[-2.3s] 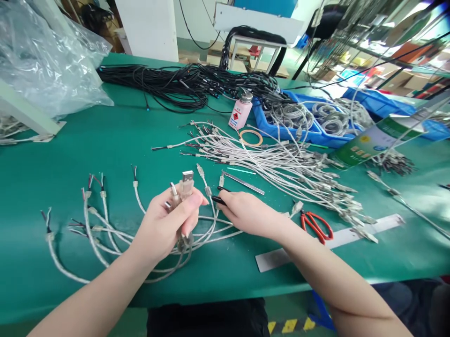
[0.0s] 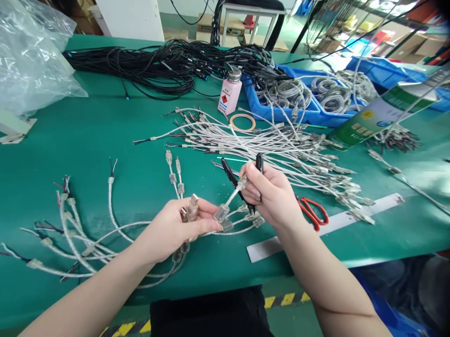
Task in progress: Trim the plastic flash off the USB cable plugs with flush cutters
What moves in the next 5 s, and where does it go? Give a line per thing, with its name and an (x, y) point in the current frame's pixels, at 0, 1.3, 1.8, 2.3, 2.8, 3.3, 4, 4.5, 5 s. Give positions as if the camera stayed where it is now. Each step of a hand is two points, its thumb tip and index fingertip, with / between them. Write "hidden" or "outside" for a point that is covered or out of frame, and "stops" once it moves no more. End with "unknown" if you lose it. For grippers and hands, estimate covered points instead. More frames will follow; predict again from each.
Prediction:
bunch of silver USB cables: (176, 255) (187, 246) (185, 249) (183, 251) (175, 250) (175, 252) (177, 254) (179, 254) (182, 255)
black-handled flush cutters: (245, 182) (232, 188) (232, 187) (229, 187) (211, 206) (214, 196) (213, 203) (225, 194) (227, 192)
left hand: (223, 222)/(219, 215) (225, 224)/(220, 221) (219, 216)/(222, 220) (222, 214)/(219, 214) (217, 211)/(208, 208) (211, 207)/(208, 204) (215, 212)/(213, 212) (219, 215)/(222, 223) (219, 215)/(223, 211)
right hand: (248, 163)/(243, 177) (228, 192)/(228, 197) (229, 188)/(223, 194) (229, 182)/(223, 191) (215, 210)/(206, 202) (224, 200)/(206, 190) (219, 207)/(212, 202) (226, 186)/(229, 197) (227, 184)/(232, 197)

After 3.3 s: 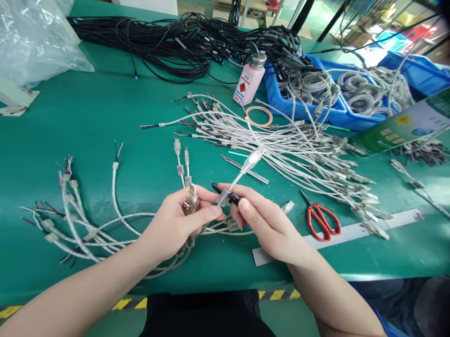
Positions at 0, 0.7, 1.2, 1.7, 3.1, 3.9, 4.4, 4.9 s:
bunch of silver USB cables: (181, 253) (183, 254) (187, 256) (189, 256) (190, 253) (190, 243) (182, 250) (178, 250)
black-handled flush cutters: (228, 196) (227, 203) (241, 194) (244, 193) (233, 197) (269, 165) (276, 170) (282, 176)
left hand: (223, 207)/(219, 202) (228, 213)/(224, 212) (232, 217)/(234, 225) (232, 217)/(235, 212) (230, 214)/(225, 239) (225, 201)/(216, 198) (222, 198)/(216, 196) (218, 197)/(219, 195)
right hand: (240, 202)/(218, 187) (233, 209)/(224, 202) (243, 186)/(243, 198) (244, 184)/(247, 198) (235, 201)/(224, 203) (259, 170)/(254, 165) (261, 167)/(260, 160) (245, 163)/(247, 160)

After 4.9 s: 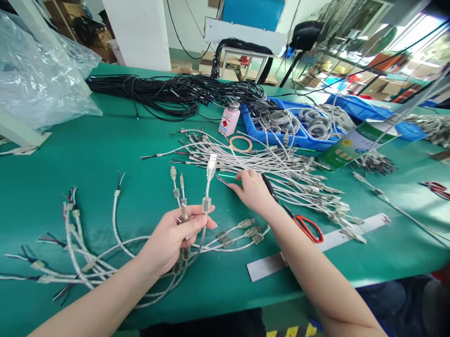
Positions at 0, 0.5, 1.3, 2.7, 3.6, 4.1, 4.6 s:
bunch of silver USB cables: (177, 264) (181, 256) (171, 254) stops
slim metal utility knife: (226, 183) (235, 172) (211, 210) (209, 210) (210, 215) stops
left hand: (210, 213)/(211, 212) (207, 207)/(209, 206) (200, 206)/(203, 200) (201, 207)/(202, 201) (206, 212)/(196, 212) (207, 214)/(196, 215) (207, 215)/(194, 215)
right hand: (232, 183)/(234, 181) (237, 180)/(237, 179) (215, 213)/(205, 197) (213, 214)/(204, 198) (215, 219)/(205, 203) stops

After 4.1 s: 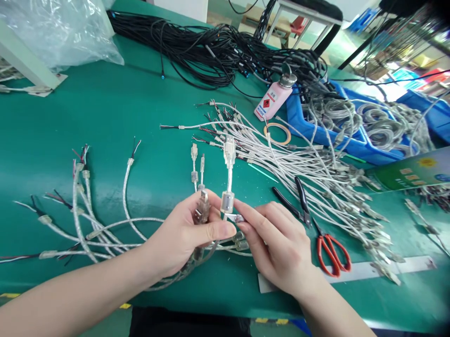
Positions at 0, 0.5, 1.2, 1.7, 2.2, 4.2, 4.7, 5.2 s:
bunch of silver USB cables: (188, 262) (189, 263) (191, 264) (193, 263) (196, 267) (191, 281) (195, 277) (209, 287)
slim metal utility knife: (238, 218) (238, 219) (240, 218) (276, 220) (276, 210) (244, 247) (243, 245) (284, 240)
left hand: (243, 224)/(222, 215) (244, 226)/(220, 215) (243, 221)/(224, 214) (241, 221)/(238, 203) (249, 236)/(246, 203) unknown
right hand: (241, 224)/(235, 204) (241, 224)/(234, 203) (244, 220)/(238, 203) (253, 217)/(245, 222) (257, 209)/(248, 210) (226, 245)/(232, 241) (226, 244)/(233, 242) (255, 237)/(247, 232)

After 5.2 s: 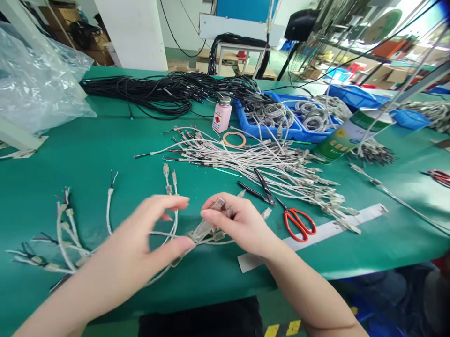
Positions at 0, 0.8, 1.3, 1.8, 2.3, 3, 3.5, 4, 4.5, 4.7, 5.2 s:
bunch of silver USB cables: (172, 257) (164, 244) (160, 249) (162, 250) (155, 241) (157, 241) (156, 244) (160, 243) (158, 242) (157, 242) (160, 246)
slim metal utility knife: (226, 212) (246, 180) (238, 179) (233, 189) (199, 208) (202, 206) (205, 199) (203, 205) stops
left hand: (199, 242)/(194, 210) (203, 223)/(201, 219) (201, 221)/(201, 224) (200, 220)/(204, 212) (189, 204)/(192, 194) (189, 206)/(190, 199) (191, 206)/(191, 202) (192, 205)/(193, 202) (189, 202)/(191, 204) (189, 202)/(191, 209) (190, 203)/(197, 200)
right hand: (201, 213)/(203, 215) (229, 171)/(219, 183) (220, 181)/(211, 183) (216, 187)/(208, 189) (200, 212)/(193, 199) (201, 209)/(199, 197) (205, 203)/(201, 195) (201, 207)/(199, 197) (203, 208)/(198, 201) (200, 211)/(195, 205) (198, 209)/(196, 206)

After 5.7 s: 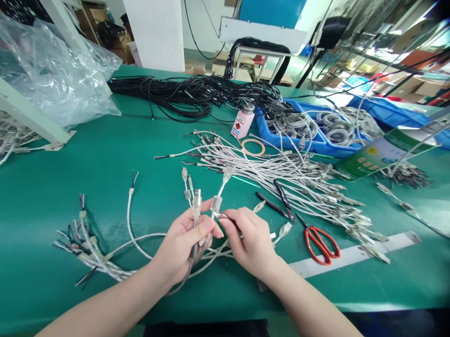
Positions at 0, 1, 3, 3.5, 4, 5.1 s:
bunch of silver USB cables: (188, 264) (194, 259) (182, 286) (178, 286) (193, 277) (188, 260)
black-handled flush cutters: (280, 203) (280, 203) (280, 203) (280, 203) (280, 203) (286, 183)
slim metal utility knife: (226, 218) (247, 228) (254, 217) (252, 218) (251, 214) (244, 203)
left hand: (217, 217)/(215, 202) (226, 224)/(221, 205) unknown
right hand: (223, 221)/(221, 221) (232, 216)/(231, 225) (236, 214)/(224, 216) (236, 215)/(222, 215) (236, 215)/(223, 219) (280, 182)/(280, 181)

